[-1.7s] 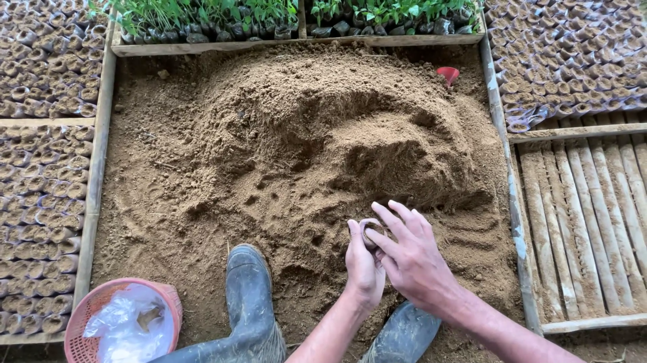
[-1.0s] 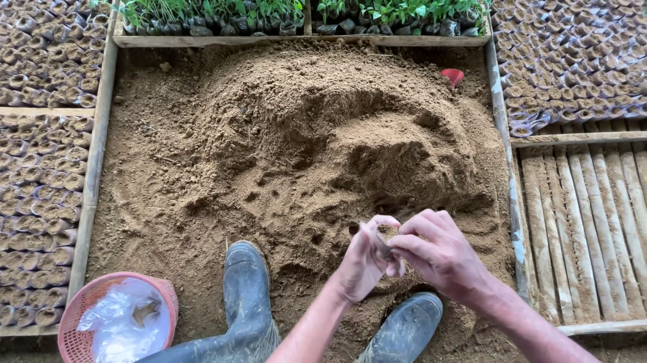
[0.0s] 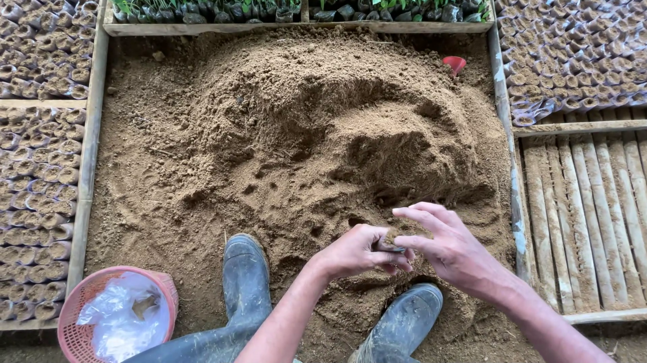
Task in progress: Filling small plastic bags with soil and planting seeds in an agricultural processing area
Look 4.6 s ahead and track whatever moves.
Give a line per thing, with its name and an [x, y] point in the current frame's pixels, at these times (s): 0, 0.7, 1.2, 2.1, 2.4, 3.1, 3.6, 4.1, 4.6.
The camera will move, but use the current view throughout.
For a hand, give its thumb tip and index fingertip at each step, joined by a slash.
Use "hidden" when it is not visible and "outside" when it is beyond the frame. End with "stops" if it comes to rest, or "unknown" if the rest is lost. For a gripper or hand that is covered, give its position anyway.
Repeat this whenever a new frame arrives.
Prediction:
small soil-filled plastic bag: [390, 243] [386, 248] [390, 245] [389, 252] [387, 251] [385, 256] [377, 254] stops
left hand: [405, 263]/[414, 251] [402, 265]/[403, 258] [404, 265]/[411, 250] [404, 272]/[416, 242] [404, 269]/[416, 242] [404, 274]/[420, 249] [396, 273]/[411, 253] stops
right hand: [423, 237]/[393, 240] [422, 240]/[382, 244] [425, 242]/[391, 235] [429, 245]/[386, 261] [429, 246]/[386, 257] [428, 248]/[383, 259] [423, 247]/[376, 257] [429, 250]/[379, 258] [424, 249]/[382, 258]

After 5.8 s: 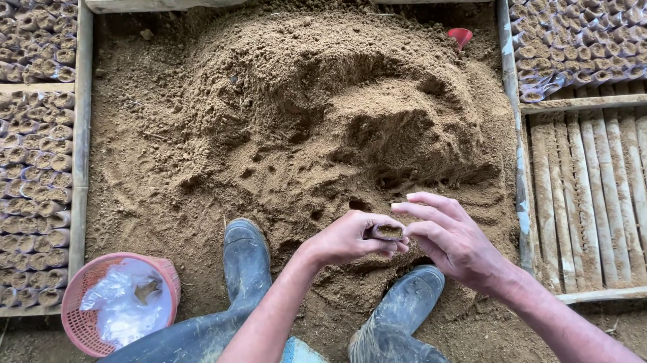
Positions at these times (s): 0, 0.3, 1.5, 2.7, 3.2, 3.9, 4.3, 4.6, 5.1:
left hand: [401, 254]/[412, 232] [395, 250]/[409, 231] [398, 248]/[411, 230] [398, 250]/[410, 233] [394, 251]/[406, 234] [394, 248]/[404, 233] [393, 247]/[403, 234] [391, 245]/[405, 229] [397, 247]/[406, 236]
right hand: [409, 235]/[402, 233] [423, 230]/[383, 233] [422, 230]/[378, 237] [428, 229]/[382, 238] [424, 234]/[385, 242] [412, 231]/[378, 236] [415, 230]/[375, 233] [422, 227]/[381, 234] [423, 229]/[381, 238]

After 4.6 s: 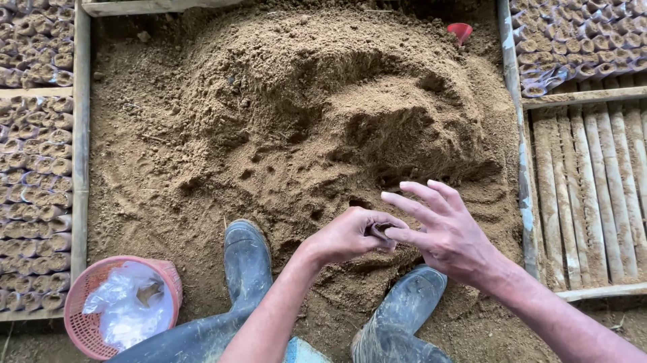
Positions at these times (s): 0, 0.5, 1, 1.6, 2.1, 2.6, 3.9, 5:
right hand: [422, 226]/[381, 234] [424, 228]/[381, 237] [424, 222]/[386, 233] [412, 229]/[375, 234] [410, 229]/[373, 232] [413, 228]/[386, 235] [403, 231]/[381, 230] [418, 230]/[377, 234]

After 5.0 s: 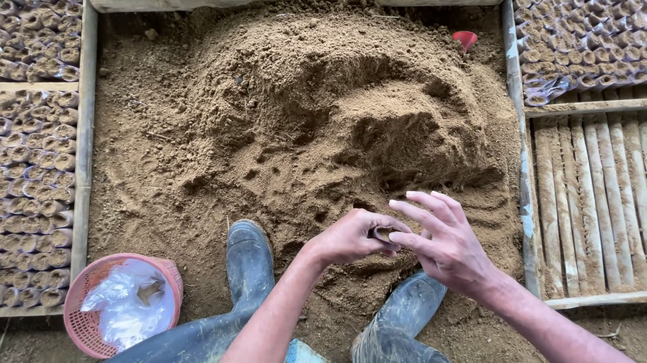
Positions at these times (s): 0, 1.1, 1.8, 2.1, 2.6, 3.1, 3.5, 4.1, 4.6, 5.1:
right hand: [424, 234]/[383, 237] [407, 232]/[384, 233] [411, 234]/[382, 235] [407, 236]/[383, 237] [403, 237]/[377, 235] [405, 239]/[387, 231] [401, 238]/[384, 231] [402, 240]/[384, 230] [403, 237]/[384, 226] [403, 235]/[387, 226]

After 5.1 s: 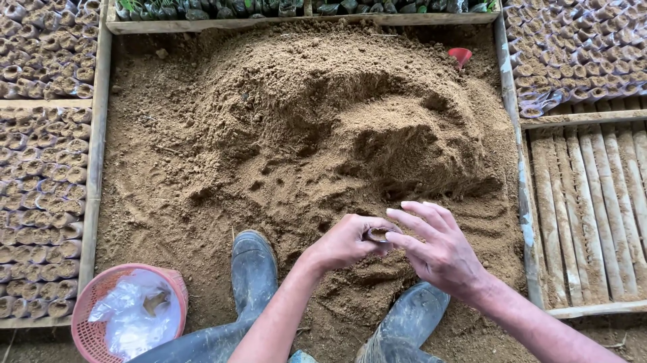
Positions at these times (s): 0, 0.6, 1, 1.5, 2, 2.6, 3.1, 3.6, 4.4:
right hand: [403, 242]/[388, 234] [404, 245]/[386, 232] [408, 244]/[390, 233] [401, 245]/[387, 235] [401, 244]/[388, 233] [402, 244]/[388, 233] [401, 245]/[375, 232] [401, 241]/[383, 238] [402, 241]/[373, 234]

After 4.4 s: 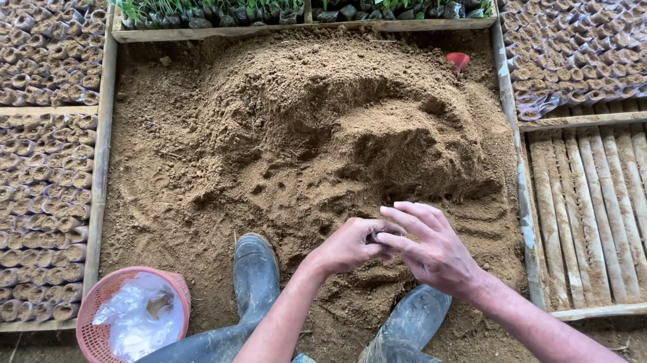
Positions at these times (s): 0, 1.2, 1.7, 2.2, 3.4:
small soil-filled plastic bag: [374, 238] [388, 233] [384, 234] [410, 237] [548, 110]
left hand: [392, 249]/[401, 237] [377, 248]/[387, 194] [368, 247]/[373, 187] [388, 254]/[376, 215] [420, 241]/[418, 237]
right hand: [402, 243]/[373, 236] [392, 246]/[386, 216] [387, 241]/[376, 214] [410, 245]/[402, 221] [550, 116]/[546, 106]

